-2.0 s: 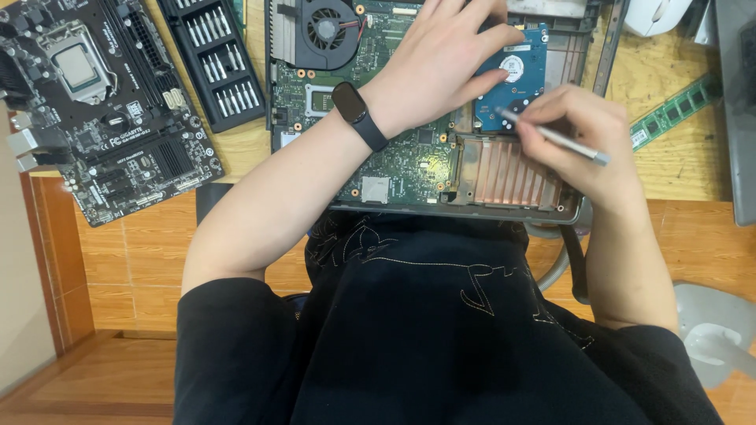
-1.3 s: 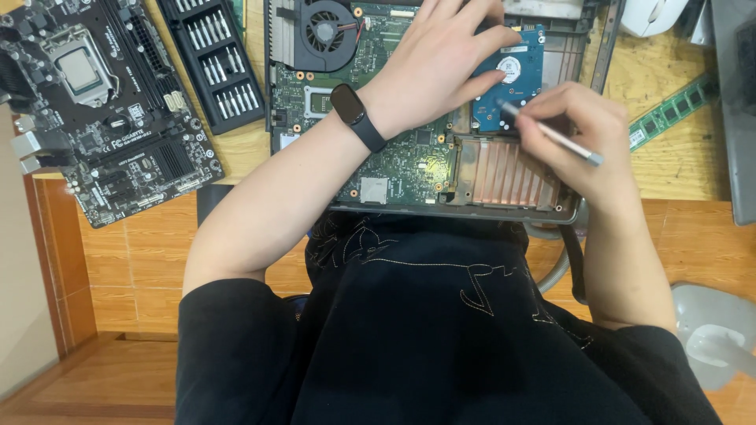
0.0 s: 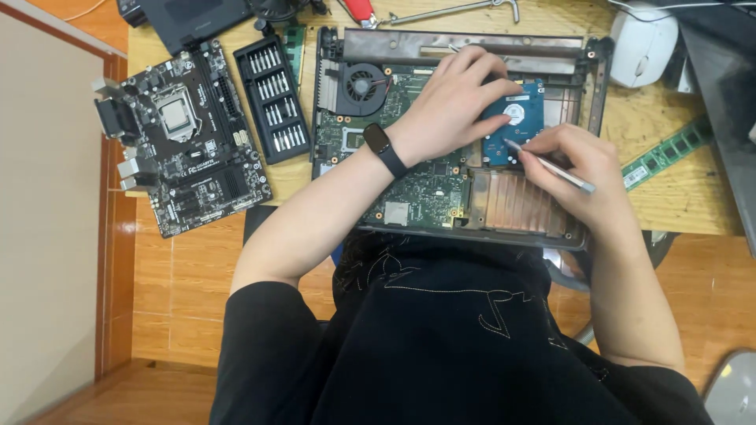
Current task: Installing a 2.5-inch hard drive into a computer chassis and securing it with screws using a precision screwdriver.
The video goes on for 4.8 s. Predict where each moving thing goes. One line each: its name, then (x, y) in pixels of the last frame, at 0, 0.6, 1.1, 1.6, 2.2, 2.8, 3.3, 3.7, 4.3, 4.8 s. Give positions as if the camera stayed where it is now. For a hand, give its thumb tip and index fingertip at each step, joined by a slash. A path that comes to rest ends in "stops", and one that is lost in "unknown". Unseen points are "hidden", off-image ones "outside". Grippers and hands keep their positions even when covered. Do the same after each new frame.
silver precision screwdriver: (555, 169) (554, 166) (557, 158) (555, 157) (561, 152) (562, 152) (559, 158) (561, 159) (586, 150) (605, 145)
small silver screwdriver bit: (509, 143) (509, 139) (513, 132) (507, 132) (512, 122) (513, 127) (509, 136) (509, 135) (526, 122) (291, 99)
left hand: (502, 122)/(516, 88) (500, 121)/(513, 88) (501, 116)/(511, 84) (503, 114)/(512, 80) (505, 113)/(513, 81) (503, 112)/(512, 79) (505, 112)/(512, 78) (503, 114)/(512, 80) (518, 131)/(515, 118) (287, 97)/(282, 90)
right hand: (523, 154)/(532, 147) (526, 151)/(535, 142) (526, 146)/(537, 145) (526, 141)/(536, 139) (528, 138)/(540, 138) (530, 143)/(538, 141) (530, 142)/(539, 142) (532, 145)/(540, 143) (560, 136)/(571, 137) (575, 121)/(586, 131)

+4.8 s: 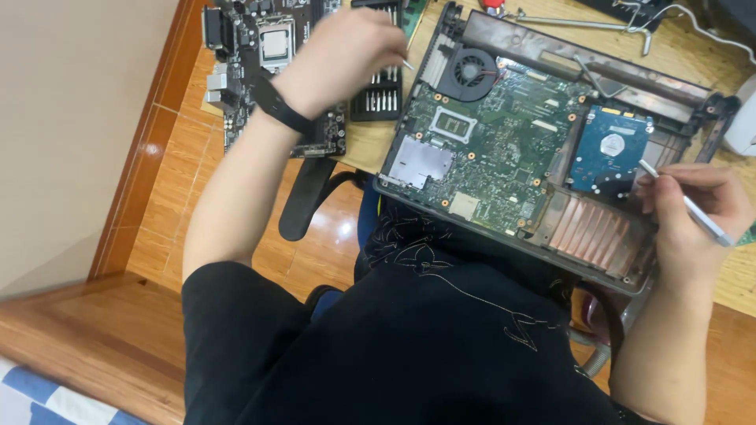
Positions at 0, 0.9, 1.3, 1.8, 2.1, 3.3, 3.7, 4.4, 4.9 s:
left hand: (405, 62)/(402, 54) (363, 83)/(375, 73) (353, 86)/(384, 69) (357, 93)/(385, 75) (359, 96)/(384, 75) (378, 126)/(385, 84) (389, 117)/(386, 78) (382, 95)/(371, 80) (386, 69)/(380, 34)

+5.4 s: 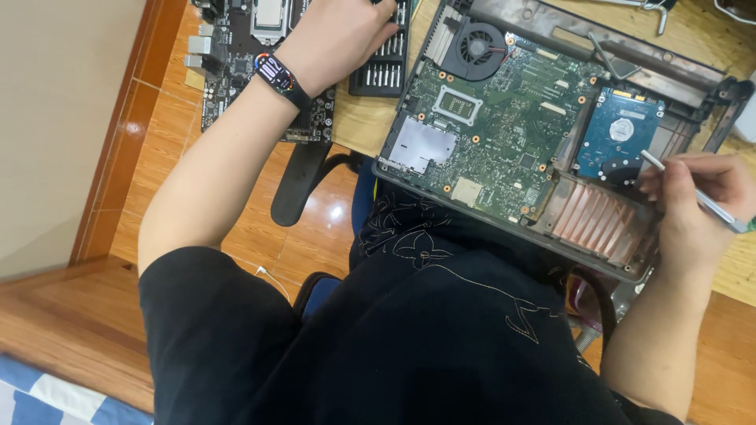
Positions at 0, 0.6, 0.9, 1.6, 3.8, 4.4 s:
silver precision screwdriver: (693, 192) (689, 198) (683, 197) (679, 199) (689, 194) (691, 193)
small silver screwdriver bit: hidden outside (530, 78) (564, 101) (400, 16) hidden
left hand: (394, 30)/(382, 15) outside (514, 58)/(522, 69) (548, 90)/(571, 95) (398, 18)/(396, 7) (388, 40)/(394, 21)
right hand: (676, 171)/(680, 182) (667, 172)/(668, 186) (664, 171)/(664, 183) (658, 170)/(660, 182) (671, 172)/(676, 177) (671, 171)/(674, 181)

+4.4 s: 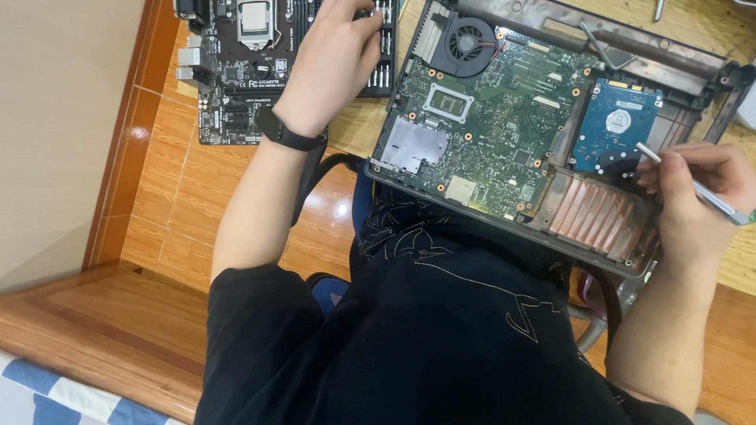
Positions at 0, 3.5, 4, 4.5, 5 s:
right hand: (671, 161)/(675, 172) (677, 164)/(682, 174) (682, 161)/(691, 161) (671, 155)/(675, 159) (675, 151)/(676, 155)

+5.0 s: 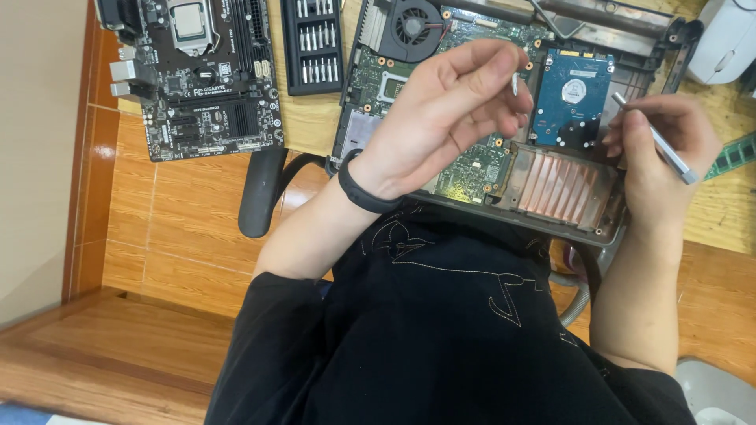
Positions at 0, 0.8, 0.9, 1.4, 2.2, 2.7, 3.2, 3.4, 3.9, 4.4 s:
silver precision screwdriver: (654, 138) (652, 140) (651, 140) (668, 216) (633, 214) (689, 137) (660, 133) (657, 135) (640, 130) (642, 130)
small silver screwdriver bit: (515, 84) (524, 112) (529, 132) (586, 190) (571, 205) (608, 134) (583, 134) stops
left hand: (492, 67)/(517, 73) (509, 92)/(530, 97) (530, 120)/(538, 117) (561, 207)/(568, 189) (556, 220)/(560, 200) (534, 215)/(540, 163) (522, 217)/(538, 158) stops
right hand: (632, 111)/(634, 114) (628, 113)/(633, 114) (626, 114)/(635, 108) (615, 200)/(611, 189) (582, 213)/(576, 206) (648, 122)/(642, 133) (624, 116)/(621, 129) (619, 118)/(619, 130) (590, 129)/(607, 123) (596, 133)/(604, 123)

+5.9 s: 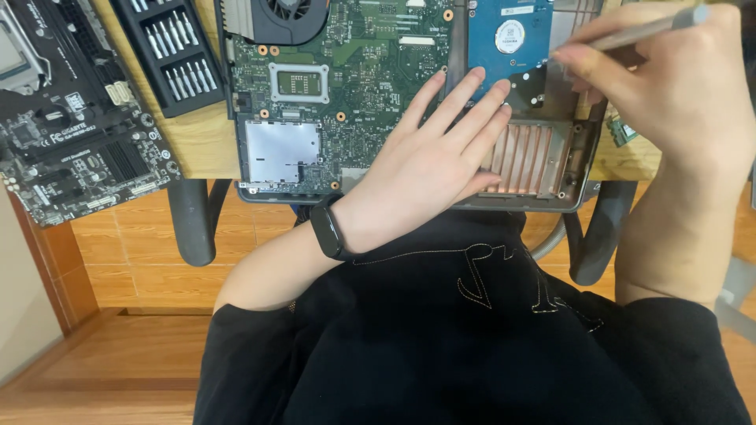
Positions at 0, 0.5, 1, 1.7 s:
small silver screwdriver bit: (545, 60) (548, 55) (546, 66) (541, 82)
left hand: (491, 180)/(500, 107) (517, 91)/(527, 48) (616, 47)/(608, 3) (525, 25)/(535, 4)
right hand: (561, 50)/(577, 44) (567, 54)/(579, 39) (555, 58)/(583, 25) (565, 74)/(573, 47)

